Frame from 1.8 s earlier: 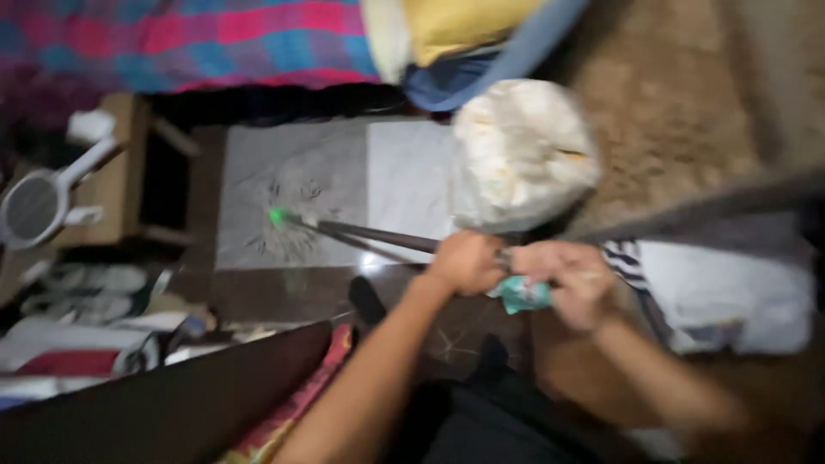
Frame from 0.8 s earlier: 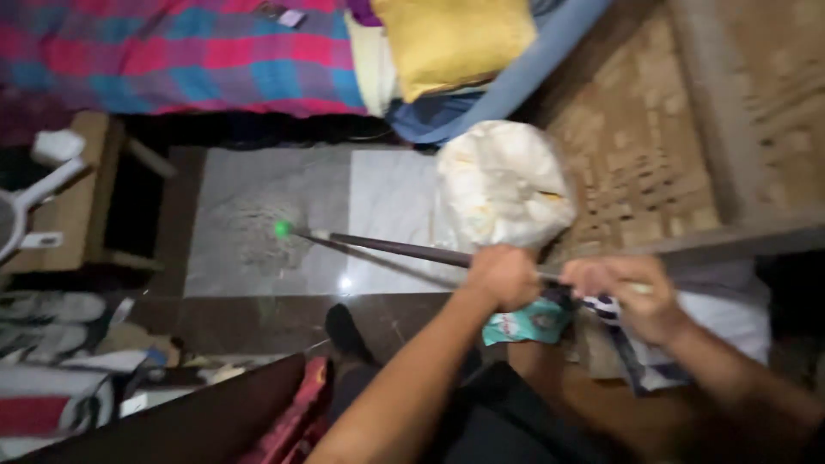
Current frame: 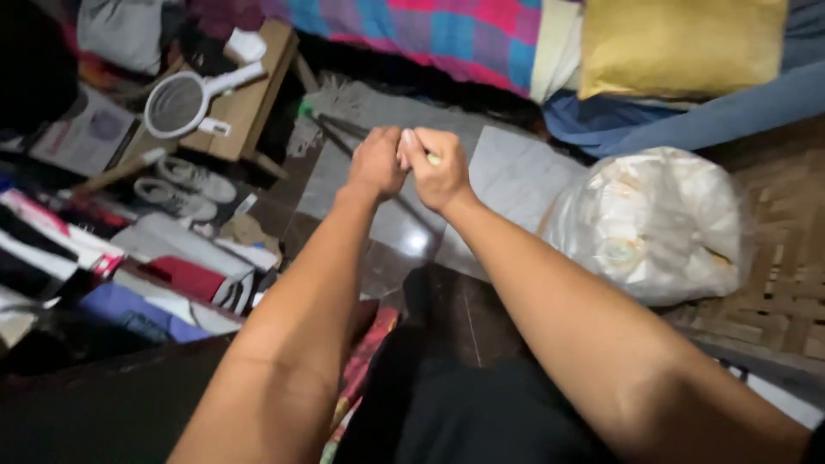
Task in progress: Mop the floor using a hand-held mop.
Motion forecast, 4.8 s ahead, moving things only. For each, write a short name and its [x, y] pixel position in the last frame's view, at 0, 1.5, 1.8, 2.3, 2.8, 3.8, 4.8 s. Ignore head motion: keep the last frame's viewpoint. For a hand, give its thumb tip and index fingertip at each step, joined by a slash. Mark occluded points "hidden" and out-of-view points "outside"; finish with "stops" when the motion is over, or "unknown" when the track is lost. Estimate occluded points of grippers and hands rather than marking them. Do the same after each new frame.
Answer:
string mop with metal handle and green cap: [346, 128] [437, 201] [607, 305] [422, 267] [532, 301] [411, 194] [498, 243]
left hand: [407, 158]/[401, 145] [513, 245]/[512, 233] [762, 386]/[747, 354] [490, 297]/[490, 283] [637, 341]/[638, 329] [481, 224]/[474, 215] [537, 313]/[544, 286]
right hand: [408, 135]/[408, 162] [566, 253]/[562, 274] outside [553, 305]/[544, 325] [771, 382]/[755, 387] [527, 223]/[515, 248] [625, 352]/[597, 365]

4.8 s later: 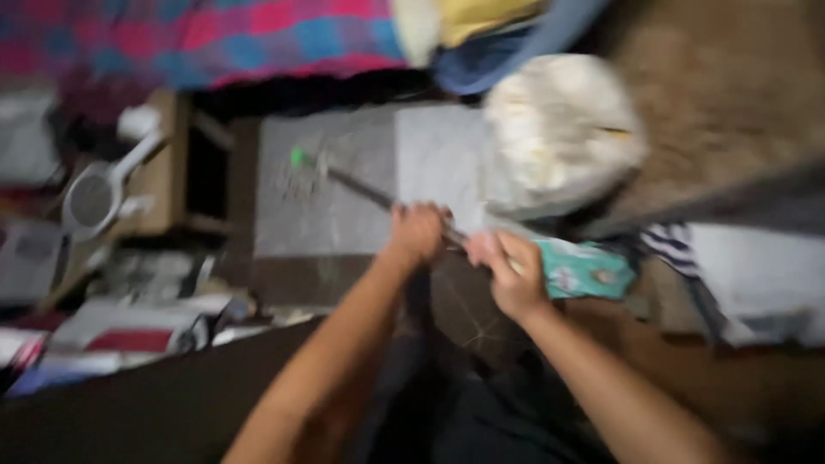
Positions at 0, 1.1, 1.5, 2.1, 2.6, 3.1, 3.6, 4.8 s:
string mop with metal handle and green cap: [367, 192] [527, 272] [284, 159] [509, 281] [409, 221] [296, 179] [613, 388] [614, 412]
left hand: [446, 246]/[445, 220] [643, 341]/[629, 324] [356, 190]/[346, 161] [625, 366]/[632, 344] [487, 273]/[490, 265] [367, 205]/[366, 187] outside outside
right hand: [490, 236]/[480, 260] [820, 382]/[764, 399] [349, 174]/[349, 195] [743, 405]/[734, 423] [538, 297]/[520, 297] [364, 203]/[367, 224] outside outside

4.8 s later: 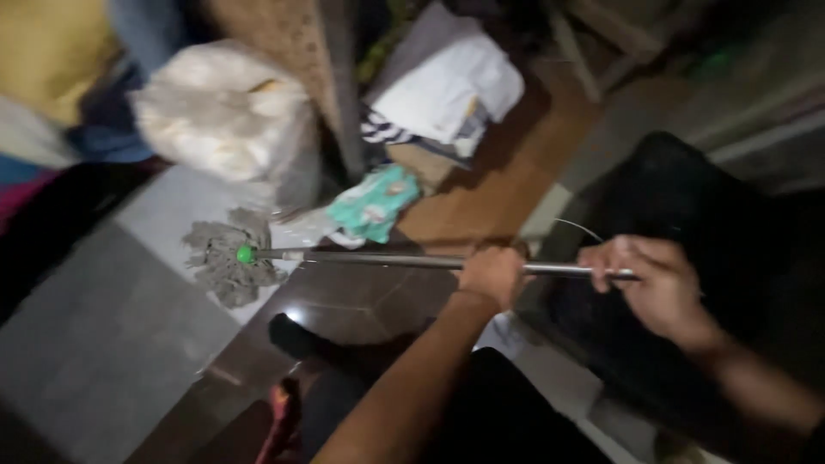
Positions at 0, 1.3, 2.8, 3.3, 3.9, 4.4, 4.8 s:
string mop with metal handle and green cap: [393, 259] [402, 260] [260, 271] [16, 434] [382, 195] [177, 410] [292, 278]
left hand: [531, 279]/[516, 276] [545, 260]/[524, 251] [368, 204]/[360, 202] [133, 334]/[124, 344] [487, 124]/[463, 123] [271, 333]/[261, 330] [373, 217]/[369, 209]
right hand: [622, 251]/[603, 263] [640, 206]/[636, 239] [395, 111]/[412, 141] [76, 298]/[112, 318] outside/[547, 33] [272, 292]/[283, 309] [421, 138]/[421, 154]

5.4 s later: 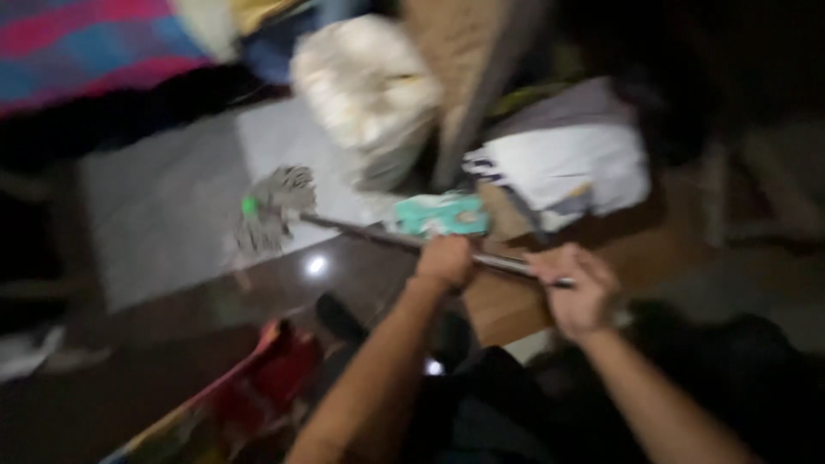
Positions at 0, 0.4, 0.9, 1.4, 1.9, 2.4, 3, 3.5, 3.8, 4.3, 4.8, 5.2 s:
string mop with metal handle and green cap: [374, 235] [65, 248] [354, 227] [147, 209] [45, 190] [308, 166] outside [267, 183] [225, 164] outside [301, 189] [139, 170]
left hand: [468, 262]/[474, 253] [179, 251]/[181, 236] [475, 238]/[474, 226] [265, 221]/[267, 214] [167, 192]/[170, 187] [434, 171]/[432, 158] [67, 207]/[37, 186] [400, 194]/[392, 172] [358, 180]/[360, 157] [109, 183]/[70, 150] [436, 219]/[427, 203] [265, 199]/[253, 170]
right hand: [568, 253]/[556, 268] [139, 220]/[162, 245] [570, 195]/[557, 224] [284, 187]/[283, 210] [155, 146]/[159, 167] [520, 93]/[508, 121] outside/[0, 181] [451, 152]/[437, 164] [385, 115]/[374, 142] [18, 147]/[40, 165] [506, 179]/[493, 204] [279, 161]/[273, 179]

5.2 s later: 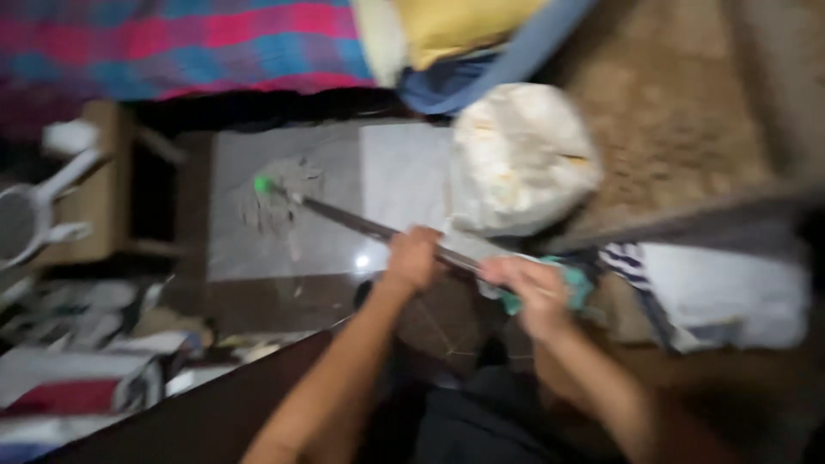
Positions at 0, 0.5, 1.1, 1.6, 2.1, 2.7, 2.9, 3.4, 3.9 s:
string mop with metal handle and green cap: [355, 222] [282, 198] [490, 282] [239, 189] [474, 342] [408, 302] [310, 250] [485, 368] [509, 382]
left hand: [442, 266]/[438, 235] [375, 223]/[369, 206] [630, 362]/[616, 340] [322, 228]/[325, 214] [583, 415]/[583, 395] [481, 369]/[482, 356] [369, 290]/[373, 280] [570, 440]/[583, 430] outside/[608, 461]
right hand: [513, 266]/[492, 276] [393, 208]/[381, 218] [758, 373]/[725, 388] [323, 213]/[315, 226] outside/[655, 455] [550, 417]/[533, 415] [392, 320]/[383, 321] outside outside

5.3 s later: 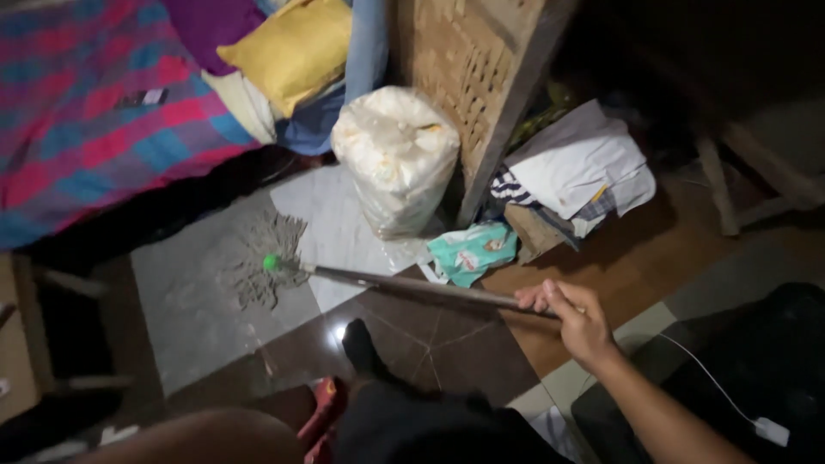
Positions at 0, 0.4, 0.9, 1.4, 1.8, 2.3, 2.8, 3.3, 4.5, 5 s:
string mop with metal handle and green cap: [400, 285] [328, 261] [355, 277] [431, 290] [254, 221] [493, 310] [367, 234] [466, 303] [306, 250] [399, 243]
left hand: [279, 135]/[275, 131] [239, 151]/[238, 155] [438, 307]/[449, 281] [547, 342]/[544, 336] [336, 245]/[324, 235] [612, 380]/[601, 362] [425, 285]/[425, 275] [577, 359]/[562, 350] [396, 249]/[396, 240] [504, 236]/[492, 224]
right hand: [550, 283]/[540, 312] [441, 255]/[425, 269] [478, 283]/[463, 294] [631, 323]/[613, 349] [335, 225]/[337, 248] [752, 388]/[715, 393] [473, 281]/[457, 292] [681, 358]/[665, 369] [446, 217]/[441, 225] [575, 179]/[568, 195]

